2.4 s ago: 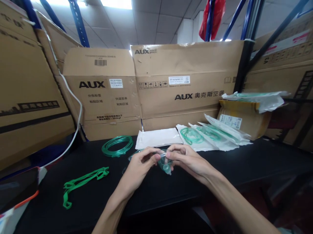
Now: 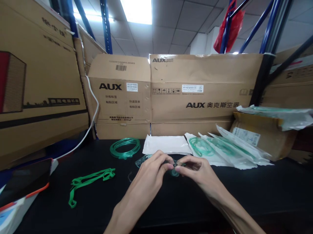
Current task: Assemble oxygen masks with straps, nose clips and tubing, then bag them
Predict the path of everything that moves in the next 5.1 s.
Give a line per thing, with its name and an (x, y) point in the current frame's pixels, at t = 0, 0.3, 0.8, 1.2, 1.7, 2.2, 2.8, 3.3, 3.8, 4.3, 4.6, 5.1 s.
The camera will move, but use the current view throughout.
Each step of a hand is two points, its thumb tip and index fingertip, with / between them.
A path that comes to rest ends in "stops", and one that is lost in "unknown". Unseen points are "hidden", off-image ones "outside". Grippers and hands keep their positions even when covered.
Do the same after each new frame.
clear green oxygen mask: (175, 170) (176, 170) (177, 166) (178, 168) (177, 170) (180, 172) (180, 173) (179, 176) (180, 178) (179, 175) (180, 176) (181, 180)
metal nose clip: (175, 165) (177, 167) (178, 167) (180, 168) (182, 170) (181, 175) (181, 176) (181, 182) (183, 184) (181, 180) (182, 180) (182, 185)
left hand: (169, 163)/(174, 168) (170, 164)/(175, 170) (171, 167)/(175, 170) (174, 167)/(177, 169) (179, 174)/(182, 169) (180, 178)/(180, 177) (179, 176)/(178, 176) (179, 180)/(179, 183) (181, 181)/(181, 180) (178, 176)/(180, 175) (176, 174)/(181, 176) (175, 171)/(179, 180)
right hand: (175, 168)/(177, 169) (177, 170)/(178, 170) (179, 168)/(179, 170) (182, 172)/(182, 173) (184, 175)/(186, 172) (183, 181)/(183, 180) (182, 182)/(182, 179) (183, 187)/(183, 188) (183, 188)/(186, 192) (182, 182)/(183, 186) (184, 183)/(187, 188) (181, 195)/(185, 191)

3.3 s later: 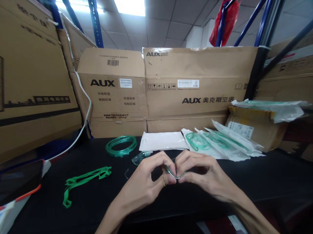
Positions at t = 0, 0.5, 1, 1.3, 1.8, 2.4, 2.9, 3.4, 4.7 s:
metal nose clip: (176, 177) (177, 179) (176, 175) (177, 175) (177, 180) (176, 175) (173, 167) (172, 169) (175, 180)
left hand: (174, 175)/(174, 178) (177, 176)/(176, 175) (173, 172)/(175, 170) (171, 170)/(176, 171) (170, 167)/(173, 175) (167, 163)/(173, 171) (167, 162)/(172, 167) (170, 165)/(171, 170) (171, 173)/(173, 181)
right hand: (177, 182)/(177, 182) (178, 183)/(180, 186) (177, 176)/(178, 180) (178, 178)/(182, 182) (176, 190)/(180, 185) (175, 180)/(174, 181) (177, 172)/(176, 175) (174, 175)/(174, 181) (177, 178)/(177, 185)

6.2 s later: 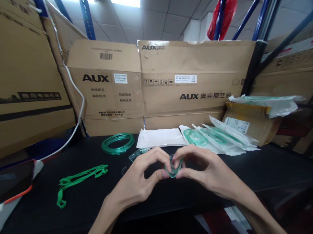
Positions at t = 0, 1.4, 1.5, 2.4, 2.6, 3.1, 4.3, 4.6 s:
clear green oxygen mask: (174, 167) (171, 174) (170, 174) (169, 173) (168, 173) (176, 169) (176, 165) (176, 164)
green elastic strap: (84, 173) (84, 173) (84, 173) (99, 167) (92, 153) (159, 166) (165, 176) (168, 178)
left hand: (170, 170)/(171, 174) (145, 160)/(143, 163) (124, 164)/(124, 164) (98, 147)/(102, 146) (94, 137)/(98, 133) (153, 152)/(161, 147) (159, 165)/(160, 163) (167, 179)/(169, 178)
right hand: (176, 177)/(174, 165) (174, 178)/(168, 166) (174, 178)/(168, 165) (174, 178)/(168, 165) (174, 178)/(168, 165) (181, 173)/(175, 160) (177, 169)/(175, 169) (176, 181)/(170, 177)

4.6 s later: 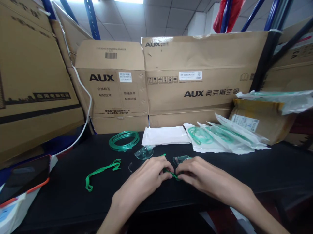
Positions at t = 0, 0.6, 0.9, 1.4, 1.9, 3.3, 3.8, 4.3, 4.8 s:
clear green oxygen mask: (182, 161) (182, 161) (182, 161) (182, 161) (185, 162) (180, 151) (180, 151) (178, 157) (181, 167)
green elastic strap: (173, 174) (169, 170) (174, 174) (169, 165) (173, 164) (173, 166) (173, 167) (172, 167) (172, 164)
left hand: (172, 176)/(175, 175) (163, 170)/(164, 171) (171, 174)/(173, 173) (174, 175)/(175, 170) (171, 167)/(173, 168) (169, 156)/(172, 156) (170, 155)/(171, 153) (170, 156)/(171, 154) (173, 160)/(175, 159)
right hand: (182, 178)/(175, 174) (184, 176)/(184, 181) (180, 176)/(180, 179) (181, 173)/(178, 177) (185, 167)/(181, 154) (184, 151)/(178, 143) (183, 151)/(178, 143) (183, 153)/(177, 146) (177, 158)/(175, 161)

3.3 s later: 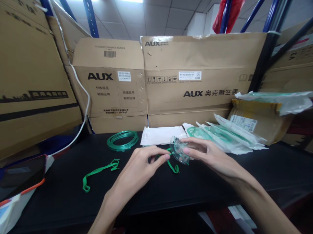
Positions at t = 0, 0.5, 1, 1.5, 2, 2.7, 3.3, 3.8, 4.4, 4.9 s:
clear green oxygen mask: (179, 151) (179, 151) (177, 158) (180, 167) (182, 162) (177, 169) (175, 163) (176, 162) (174, 159) (175, 156)
green elastic strap: (172, 166) (172, 167) (172, 167) (172, 165) (171, 164) (168, 162) (169, 161) stops
left hand: (168, 156)/(171, 156) (169, 155)/(170, 153) (169, 156)/(170, 154) (172, 161)/(174, 159) (166, 156)/(167, 157) (179, 166)/(178, 157) (179, 167)/(178, 155) (178, 165)/(177, 153) (176, 162)/(175, 153) (174, 160)/(173, 152)
right hand: (183, 151)/(177, 143) (182, 151)/(177, 143) (182, 153)/(176, 146) (176, 158)/(174, 161) (182, 150)/(182, 154) (179, 158)/(178, 163) (180, 157)/(179, 162) (184, 155)/(182, 159) (178, 160)/(180, 154) (185, 148)/(186, 153)

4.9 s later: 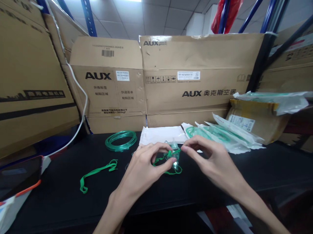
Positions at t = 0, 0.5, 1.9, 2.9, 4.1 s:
clear green oxygen mask: (174, 156) (171, 153) (189, 142) (185, 147) (183, 147)
green elastic strap: (169, 160) (168, 172) (179, 153) (174, 167) (181, 167)
left hand: (173, 160)/(171, 152) (171, 154)/(168, 148) (174, 156)/(174, 160) (167, 145)/(167, 159) (170, 155)/(174, 148)
right hand: (184, 148)/(185, 153) (181, 159)/(177, 138) (186, 134)/(183, 141) (185, 145)/(175, 145) (193, 135)/(177, 142)

